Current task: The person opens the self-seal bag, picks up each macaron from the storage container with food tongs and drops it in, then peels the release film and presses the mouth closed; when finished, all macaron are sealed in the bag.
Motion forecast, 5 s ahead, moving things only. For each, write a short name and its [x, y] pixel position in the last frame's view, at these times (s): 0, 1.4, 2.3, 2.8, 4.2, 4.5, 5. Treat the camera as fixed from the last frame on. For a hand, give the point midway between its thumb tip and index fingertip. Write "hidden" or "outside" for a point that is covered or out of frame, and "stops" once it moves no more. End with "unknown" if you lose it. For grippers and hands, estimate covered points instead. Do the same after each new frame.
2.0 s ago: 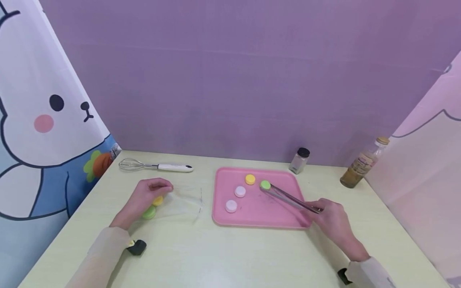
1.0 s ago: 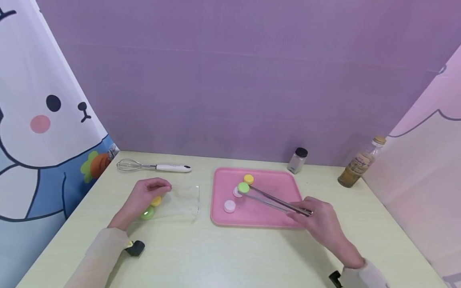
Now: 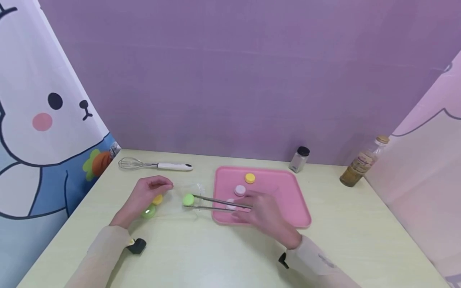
metal food tongs: [220, 205] [200, 196] [200, 198] [219, 202] [269, 221] [267, 220] [263, 218]
green macaron: [189, 199] [172, 192] stops
right hand: [231, 210] [209, 201] [211, 203] [230, 207] [281, 230] [279, 230] [274, 228]

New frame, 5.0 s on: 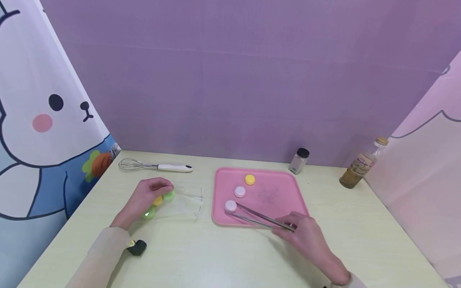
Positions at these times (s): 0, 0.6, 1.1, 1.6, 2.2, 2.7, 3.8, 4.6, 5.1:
metal food tongs: [263, 219] [263, 219] [250, 216] [227, 209] [204, 209] [195, 209] [202, 209] [251, 213] [276, 218]
pale purple macaron: [230, 206] [231, 206] [219, 204] [196, 200] [176, 205] [165, 205] stops
right hand: [273, 229] [273, 228] [263, 225] [237, 217] [215, 216] [205, 213] [213, 214] [262, 222] [287, 226]

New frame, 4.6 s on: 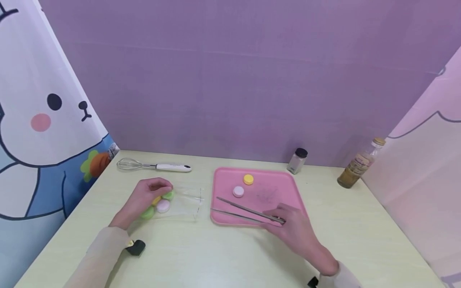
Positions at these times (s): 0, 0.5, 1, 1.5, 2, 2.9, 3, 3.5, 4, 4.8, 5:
metal food tongs: [250, 213] [274, 217] [280, 212] [271, 208] [266, 204] [252, 210] [249, 210] [224, 212] [206, 216] [201, 216] [201, 217]
pale purple macaron: [238, 191] [238, 191] [238, 191] [238, 191] [239, 191] [220, 199] [216, 200] [193, 206] [174, 211] [170, 212] [170, 213]
right hand: [260, 222] [286, 225] [291, 221] [283, 216] [274, 213] [263, 217] [259, 218] [235, 219] [218, 220] [213, 220] [213, 220]

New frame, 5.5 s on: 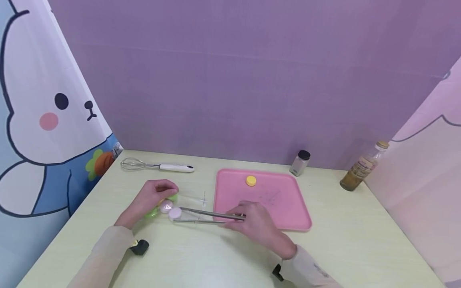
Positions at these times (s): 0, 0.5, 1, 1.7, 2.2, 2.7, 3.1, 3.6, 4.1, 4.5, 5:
metal food tongs: [211, 217] [236, 215] [275, 213] [285, 203] [278, 197] [276, 196] [277, 198] [270, 201] [249, 211] [230, 211] [214, 208]
yellow macaron: [251, 181] [251, 181] [251, 181] [251, 181] [251, 181] [251, 181] [251, 182] [238, 185] [214, 200] [199, 203] [184, 200]
right hand: [223, 222] [249, 223] [285, 221] [298, 211] [288, 205] [284, 204] [286, 205] [279, 210] [260, 218] [242, 218] [223, 214]

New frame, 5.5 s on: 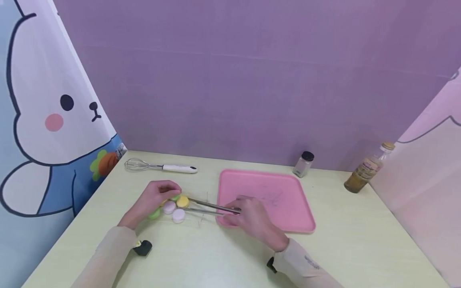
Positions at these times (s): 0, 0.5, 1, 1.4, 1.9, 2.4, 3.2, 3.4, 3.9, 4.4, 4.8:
metal food tongs: [212, 208] [221, 211] [274, 215] [335, 215] [352, 218] [350, 217] [351, 218] [359, 226] stops
left hand: [179, 192] [179, 192] [179, 192] [179, 192] [178, 191] [179, 192] [178, 192] [177, 193] [193, 185] [199, 186] [201, 189]
right hand: [221, 215] [231, 218] [286, 225] [346, 227] [362, 228] [363, 228] [354, 225] [327, 224] [238, 243] [198, 240] [189, 230]

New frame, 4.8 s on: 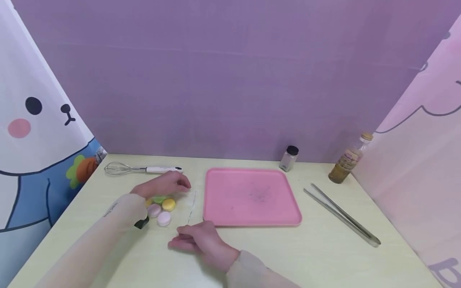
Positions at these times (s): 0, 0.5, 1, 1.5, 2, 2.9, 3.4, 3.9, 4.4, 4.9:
clear self-seal bag: [168, 210] [168, 209] [181, 214] [207, 204] [229, 216] [230, 225] [229, 228] stops
green macaron: [160, 199] [160, 199] [172, 206] [186, 213] [211, 233] [215, 242] stops
pale purple macaron: [154, 210] [154, 210] [174, 219] [205, 217] [229, 230] [234, 244] stops
pale purple macaron: [164, 218] [165, 217] [185, 219] [216, 220] [243, 228] [247, 240] [244, 242] [244, 242] hidden hidden
yellow macaron: [169, 205] [169, 205] [181, 206] [194, 209] [217, 225] [223, 238] stops
left hand: [188, 190] [184, 190] [181, 184] [179, 185] [196, 202] [209, 211] [210, 213] stops
right hand: [176, 232] [171, 230] [194, 228] [232, 211] [256, 205] [247, 197] [212, 201] [211, 204] [211, 203] [210, 200]

